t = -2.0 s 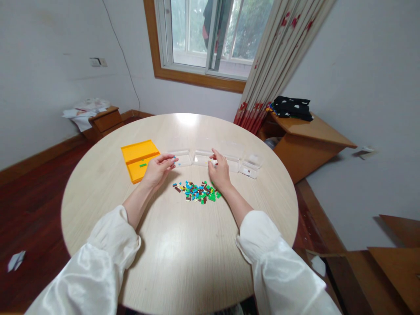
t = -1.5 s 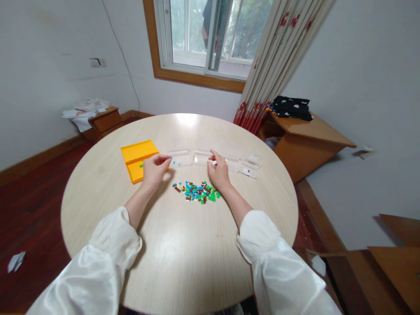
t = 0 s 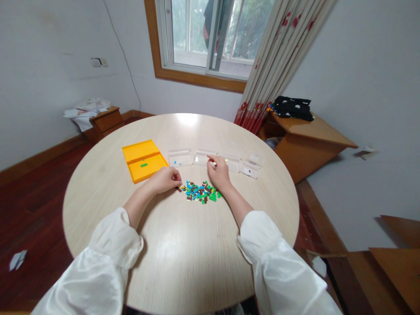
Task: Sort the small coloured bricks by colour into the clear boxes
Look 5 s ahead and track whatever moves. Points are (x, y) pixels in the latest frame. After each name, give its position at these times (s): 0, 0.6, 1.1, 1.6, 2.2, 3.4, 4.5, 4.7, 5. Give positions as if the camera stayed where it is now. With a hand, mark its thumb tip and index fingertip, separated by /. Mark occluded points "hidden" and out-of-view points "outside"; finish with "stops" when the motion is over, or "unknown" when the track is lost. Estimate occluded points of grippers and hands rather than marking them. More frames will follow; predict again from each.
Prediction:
small blue brick: (180, 183) (172, 159) stops
small blue brick: hidden hidden hidden hidden (175, 183) (175, 164) (187, 157) stops
left hand: (181, 184)/(180, 185) (173, 161)/(174, 159) (170, 162)/(172, 161) (176, 163)/(176, 153) (175, 175)/(172, 176) (174, 167)/(175, 168) (176, 178)/(179, 178) (174, 185)/(180, 183) (177, 184)/(178, 185)

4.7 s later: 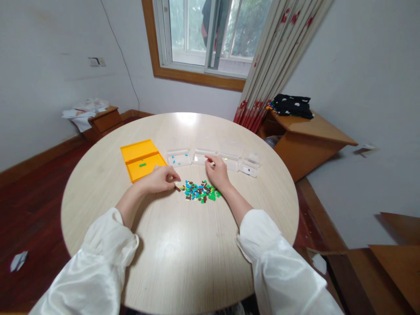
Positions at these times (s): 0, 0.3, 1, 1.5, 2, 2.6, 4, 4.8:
tiny pale yellow brick: hidden (177, 183) (182, 172) (187, 171) (223, 153) (224, 159) stops
left hand: (173, 184)/(178, 182) (175, 183)/(177, 184) (182, 174)/(181, 177) (188, 173)/(187, 173) (183, 173)/(182, 170) (182, 172)/(179, 168) (178, 162)/(174, 169) (173, 174)/(177, 175)
right hand: (207, 162)/(203, 157) (207, 162)/(203, 157) (198, 166)/(193, 163) (189, 171)/(187, 171) (223, 152)/(222, 149) (240, 153)/(236, 143) (232, 151)/(229, 153) (205, 174)/(202, 174)

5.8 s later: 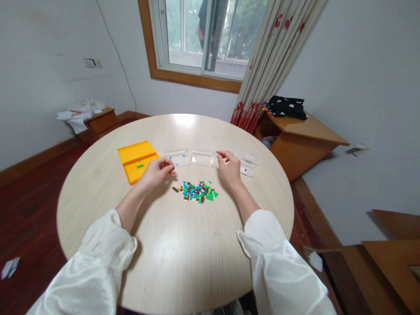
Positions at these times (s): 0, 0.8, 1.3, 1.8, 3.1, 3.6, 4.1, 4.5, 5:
small brown brick: (174, 170) (187, 170) (257, 153) (247, 170) stops
small brown brick: hidden hidden hidden hidden (188, 185) (187, 182) (189, 182) (188, 174) (190, 176)
left hand: (175, 166)/(174, 167) (190, 171)/(188, 172) (178, 164)/(176, 170) (173, 162)/(170, 169) (186, 185)/(190, 187) (185, 181)/(188, 183) (188, 183)/(190, 184) (185, 176)/(188, 176) (188, 177)/(188, 178)
right hand: (218, 156)/(214, 154) (190, 172)/(187, 174) (263, 150)/(257, 152) (268, 153)/(261, 153) (245, 152)/(239, 153) (223, 156)/(218, 157) (205, 165)/(199, 166) (198, 170)/(193, 171) (190, 177)/(188, 177)

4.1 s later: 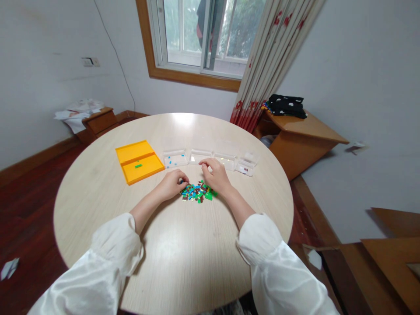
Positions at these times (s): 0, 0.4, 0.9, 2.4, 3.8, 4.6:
small brown brick: (188, 182) (186, 174) (188, 176) (255, 157) (245, 171) (245, 171)
left hand: (186, 183)/(189, 184) (184, 176)/(186, 176) (187, 177)/(187, 178) (179, 173)/(174, 181) (183, 182)/(185, 184) (186, 177)/(185, 177)
right hand: (203, 165)/(198, 166) (196, 169)/(191, 170) (189, 177)/(186, 177) (259, 155)/(256, 156) (194, 176)/(192, 177) (188, 179)/(186, 179)

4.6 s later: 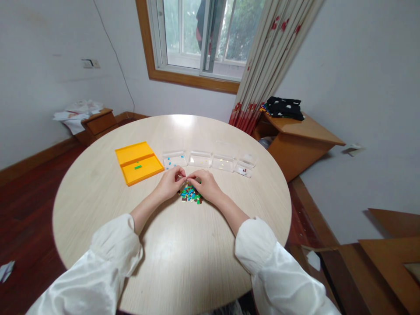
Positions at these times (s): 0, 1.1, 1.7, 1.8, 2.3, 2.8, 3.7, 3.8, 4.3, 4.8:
small brown brick: (186, 179) (251, 156) (254, 158) (253, 160) (250, 171) stops
small yellow brick: hidden hidden hidden hidden hidden (185, 180) (194, 171) (202, 165) (210, 159) hidden
left hand: (186, 178)/(185, 178) (177, 172)/(177, 173) (177, 171)/(176, 176) (178, 172)/(176, 178) (185, 182)/(188, 180) (184, 178)/(185, 181) (187, 172)/(187, 181) (186, 172)/(186, 180) (188, 176)/(188, 181) (206, 192)/(210, 191)
right hand: (188, 180)/(186, 181) (252, 156)/(249, 155) (259, 158)/(253, 155) (256, 158)/(250, 156) (225, 162)/(219, 163) (217, 165)/(210, 166) (195, 171)/(194, 173) (202, 165)/(200, 167) (211, 159)/(208, 157) (210, 159)/(206, 158)

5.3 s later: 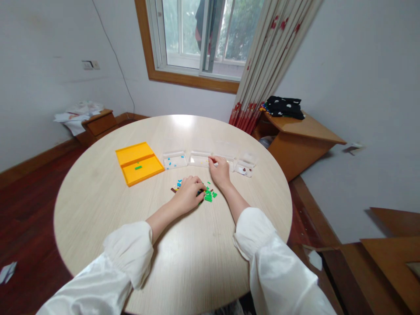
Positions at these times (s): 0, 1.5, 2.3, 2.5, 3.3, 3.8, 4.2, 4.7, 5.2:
tiny pale brick: hidden hidden hidden hidden (188, 183) (187, 174) (191, 172) (207, 160) hidden
left hand: (204, 192)/(207, 193) (186, 172)/(185, 171) (181, 177)/(185, 178) (183, 184)/(186, 186) (188, 184)/(188, 187) (184, 173)/(185, 178) (183, 171)/(182, 176) (175, 165)/(170, 175) (180, 182)/(178, 183)
right hand: (210, 159)/(206, 159) (211, 160)/(210, 161) (212, 161)/(209, 158) (212, 160)/(209, 158) (210, 161)/(206, 160) (188, 176)/(186, 174) (191, 171)/(190, 173) (208, 158)/(208, 159) (207, 159)/(206, 160)

